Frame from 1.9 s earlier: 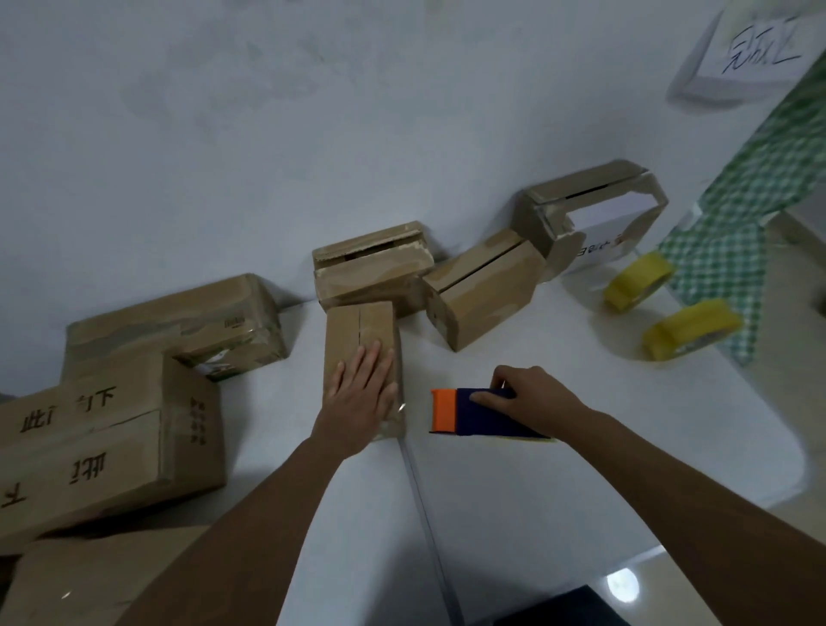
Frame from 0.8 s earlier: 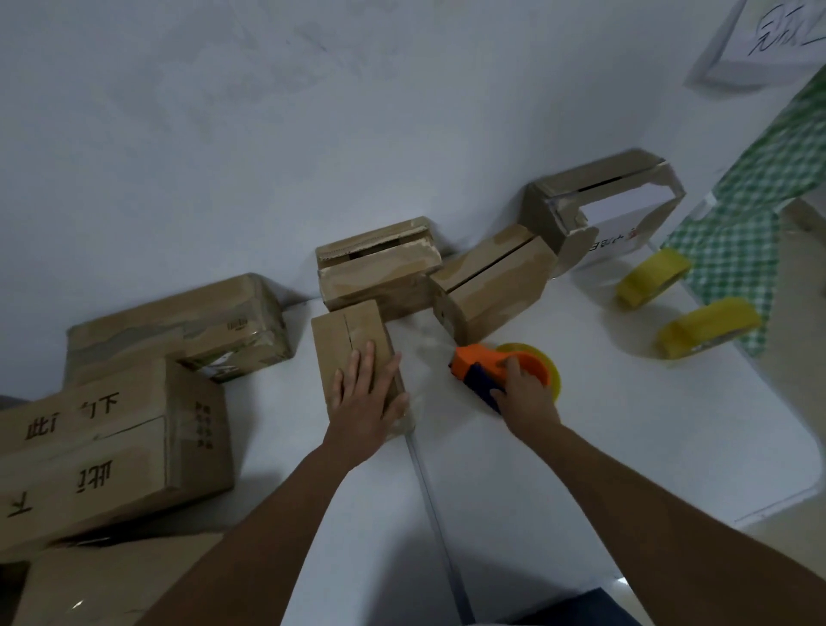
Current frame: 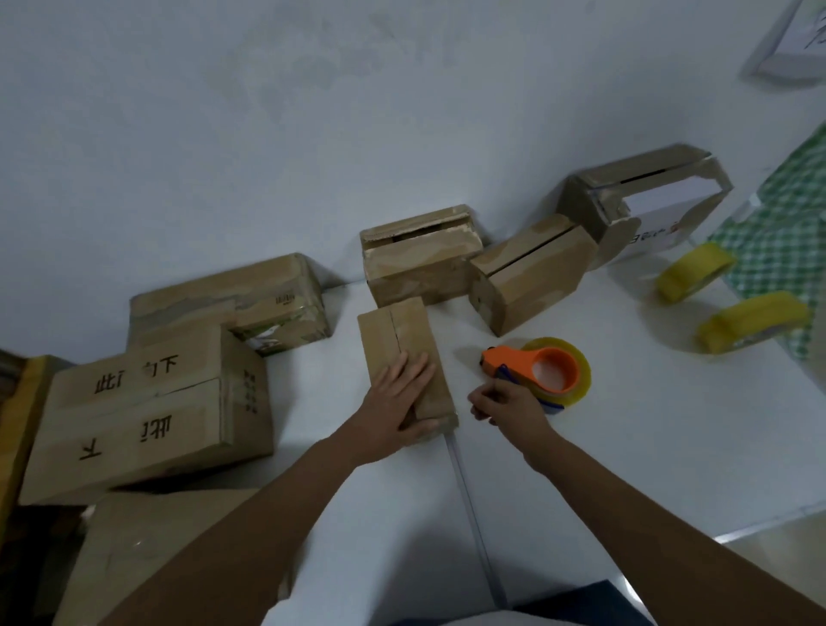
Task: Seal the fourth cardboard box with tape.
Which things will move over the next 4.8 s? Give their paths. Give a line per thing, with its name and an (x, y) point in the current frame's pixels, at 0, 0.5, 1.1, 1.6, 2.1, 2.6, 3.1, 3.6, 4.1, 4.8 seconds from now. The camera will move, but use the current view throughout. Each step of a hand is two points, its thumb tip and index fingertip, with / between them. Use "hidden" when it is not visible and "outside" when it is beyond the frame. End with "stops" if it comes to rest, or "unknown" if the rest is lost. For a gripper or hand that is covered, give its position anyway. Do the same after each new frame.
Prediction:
left hand: (438, 420)/(433, 363) (461, 428)/(432, 379) (449, 421)/(433, 369) (450, 417)/(432, 367) (455, 418)/(436, 368) (359, 347)/(365, 333) (370, 427)/(377, 424) (370, 416)/(377, 416) (384, 412)/(383, 407) (402, 428)/(382, 399)
right hand: (473, 396)/(472, 404) (480, 393)/(478, 399) (461, 385)/(458, 396) (467, 382)/(457, 376) (452, 397)/(450, 371) (406, 423)/(412, 368) (405, 422)/(410, 372) (404, 419)/(411, 369) stops

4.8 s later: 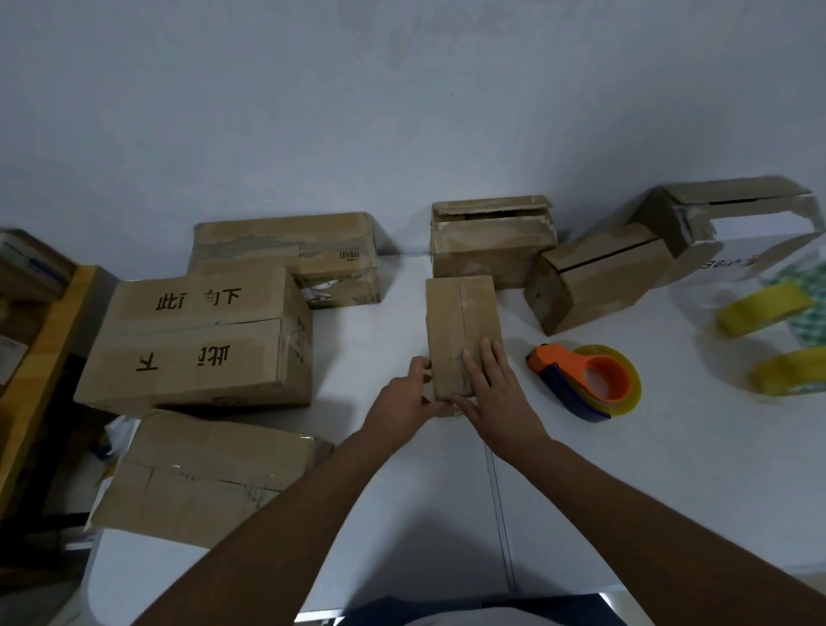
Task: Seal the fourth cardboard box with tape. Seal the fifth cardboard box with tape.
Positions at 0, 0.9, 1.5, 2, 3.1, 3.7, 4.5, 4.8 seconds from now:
small cardboard box with blue print: (465, 342) (383, 343) (365, 333) stops
small plain cardboard box with peeled patches: (598, 279) (598, 279) (598, 279) (608, 278) (577, 442) (584, 443) stops
orange and blue tape dispenser: (585, 381) (585, 381) (584, 374) (665, 371) (615, 408) (615, 406) (613, 411) (623, 411)
left hand: (451, 403)/(433, 371) (403, 365)/(380, 312) (466, 351)/(483, 327) (596, 301)/(593, 247) (543, 460)/(558, 406) (548, 385)/(554, 392) (552, 404)/(560, 397) (541, 390)/(552, 395)
right hand: (455, 390)/(468, 344) (428, 374)/(423, 357) (575, 399)/(587, 373) (706, 379)/(688, 366) (638, 366)/(641, 392) (637, 367)/(636, 383) (631, 370)/(628, 383) (631, 372)/(641, 386)

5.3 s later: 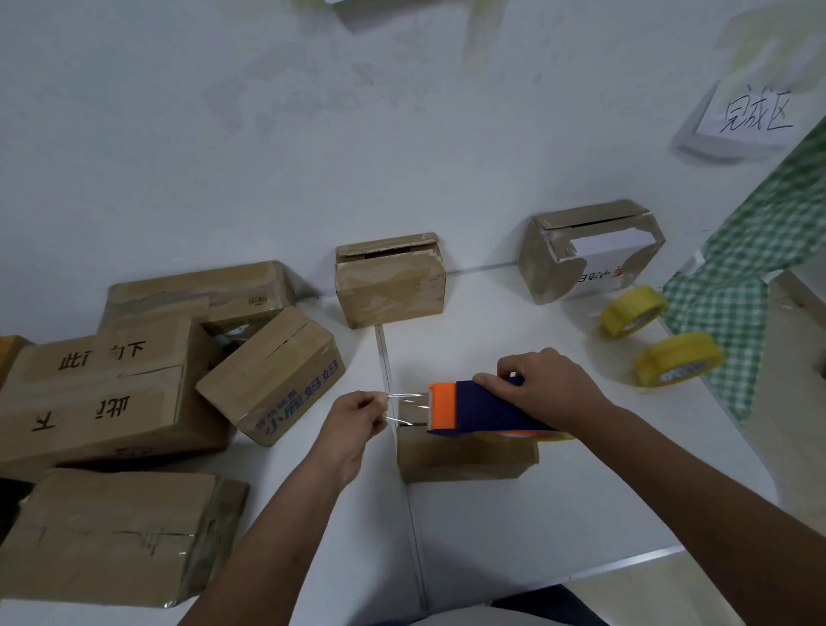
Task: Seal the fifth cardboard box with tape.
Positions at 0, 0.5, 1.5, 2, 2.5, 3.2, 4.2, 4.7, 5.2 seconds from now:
small plain cardboard box with peeled patches: (466, 447) (466, 447) (466, 447) (464, 444) (469, 442) (448, 424) (392, 403) (402, 405) (402, 402)
orange and blue tape dispenser: (490, 408) (491, 414) (481, 414) (479, 413) (494, 417) (558, 432) (493, 439) (537, 464) (545, 468)
left hand: (386, 399)/(395, 405) (361, 413)/(366, 419) (379, 460)/(382, 451) (436, 469)/(420, 385) (443, 469)/(439, 386) (424, 459)/(424, 375) (446, 456)/(427, 382) (457, 459)/(438, 381) (476, 418)/(437, 388)
right hand: (476, 372)/(496, 386) (466, 379)/(496, 385) (465, 378)/(496, 389) (463, 380)/(491, 387) (471, 387)/(515, 398) (543, 400)/(577, 427) (493, 408)/(514, 441) (536, 432)/(551, 465) (554, 445)/(565, 470)

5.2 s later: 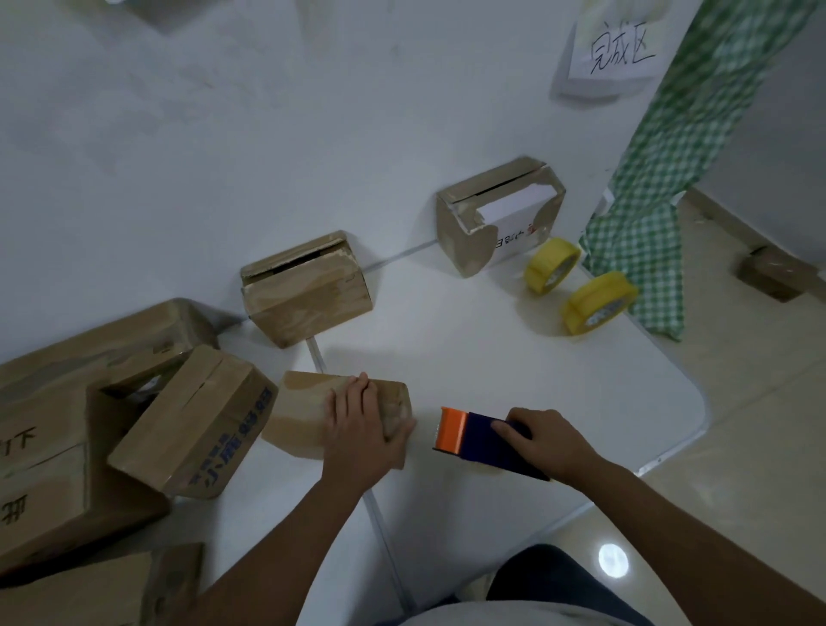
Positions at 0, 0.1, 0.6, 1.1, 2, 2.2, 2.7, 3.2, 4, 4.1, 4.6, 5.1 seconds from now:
small plain cardboard box with peeled patches: (337, 417) (338, 417) (335, 417) (338, 404) (352, 382) (349, 381) (340, 390) (345, 380) stops
orange and blue tape dispenser: (490, 443) (490, 441) (461, 435) (492, 381) (465, 392) (465, 392) (466, 387) (448, 388) (442, 422) (438, 423) (436, 420) (466, 396)
left hand: (412, 414)/(372, 391) (409, 418)/(371, 393) (403, 425)/(371, 394) (403, 426)/(379, 392) (373, 450)/(381, 383) (373, 438)/(377, 387) (347, 445)/(351, 410) (359, 430)/(359, 394) (383, 409)/(391, 409) (380, 412)/(389, 412) (354, 408)/(365, 410) (294, 429)/(299, 431)
right hand: (493, 419)/(509, 439) (489, 420)/(507, 435) (446, 409)/(481, 426) (477, 372)/(502, 375) (429, 435)/(423, 424) (406, 437)/(397, 414) (451, 415)/(465, 396) (469, 380)/(462, 385) (439, 386)/(447, 407) (436, 388)/(443, 406) (422, 388)/(444, 394) (445, 366)/(476, 384)

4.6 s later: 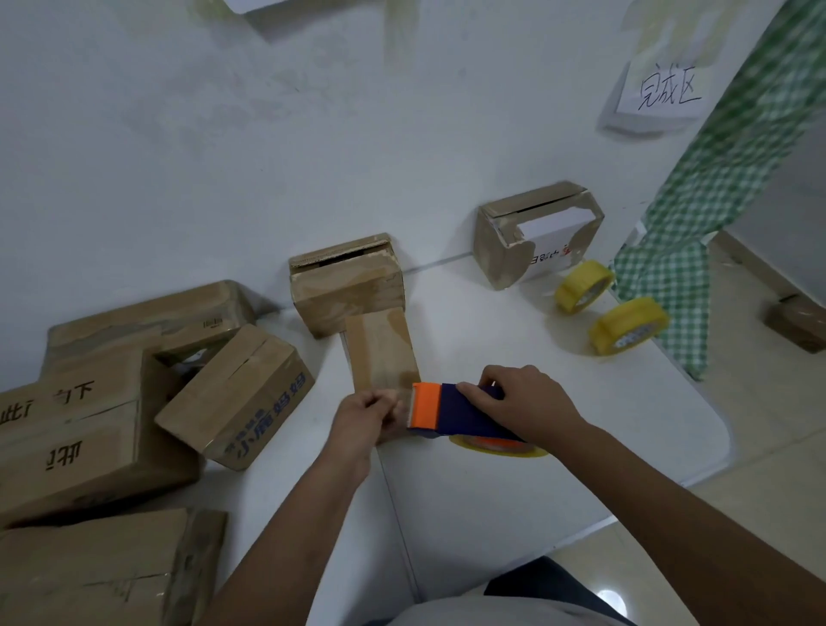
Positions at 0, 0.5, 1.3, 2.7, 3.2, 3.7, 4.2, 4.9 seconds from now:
orange and blue tape dispenser: (470, 414) (498, 397) (493, 390) (489, 387) (490, 389) (503, 388) (514, 389) (477, 384)
left hand: (390, 396)/(401, 399) (331, 410)/(335, 412) (367, 405)/(341, 414) (397, 419)/(382, 371) (421, 378)/(423, 365) (427, 388)/(423, 356) (427, 385)/(423, 355) (427, 387)/(420, 361)
right hand: (461, 382)/(479, 391) (481, 365)/(508, 386) (474, 363)/(500, 377) (468, 361)/(497, 375) (473, 365)/(502, 377) (485, 363)/(518, 373) (496, 365)/(524, 377) (478, 371)/(494, 375)

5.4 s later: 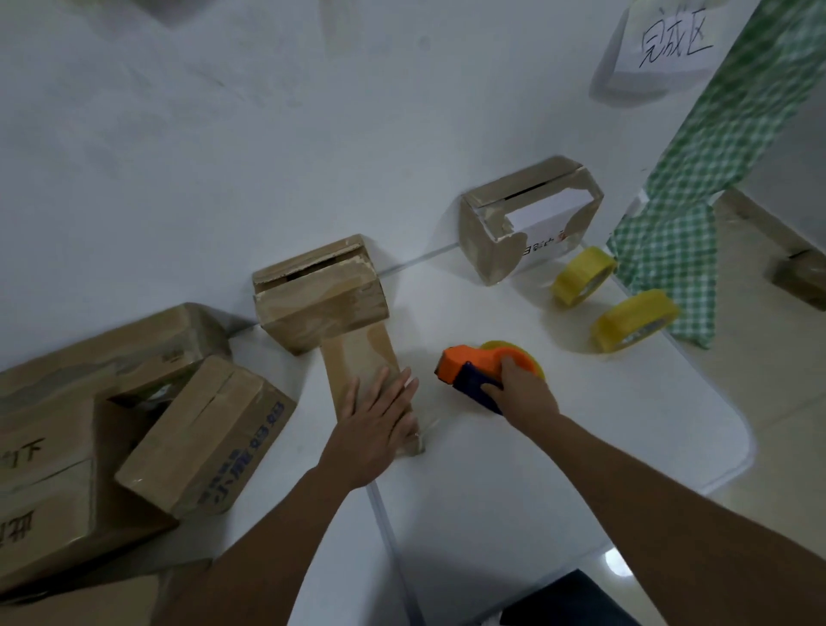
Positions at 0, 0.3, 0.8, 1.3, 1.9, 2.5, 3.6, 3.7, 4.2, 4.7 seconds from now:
orange and blue tape dispenser: (488, 373) (485, 391) stops
left hand: (408, 415)/(412, 380) (403, 412)/(411, 377) (400, 405)/(415, 381) (409, 450)/(412, 392) (416, 447)/(402, 390) (415, 443)/(402, 390) (417, 449)/(407, 396) (418, 446)/(415, 395) (322, 457)/(338, 457) (327, 466)/(332, 461)
right hand: (485, 386)/(500, 375) (466, 425)/(441, 394) (439, 426)/(453, 405) (442, 424)/(451, 401) (437, 415)/(436, 402) (424, 414)/(416, 404) (433, 414)/(424, 419) (452, 416)/(442, 418) (367, 465)/(361, 403) (370, 463)/(365, 406)

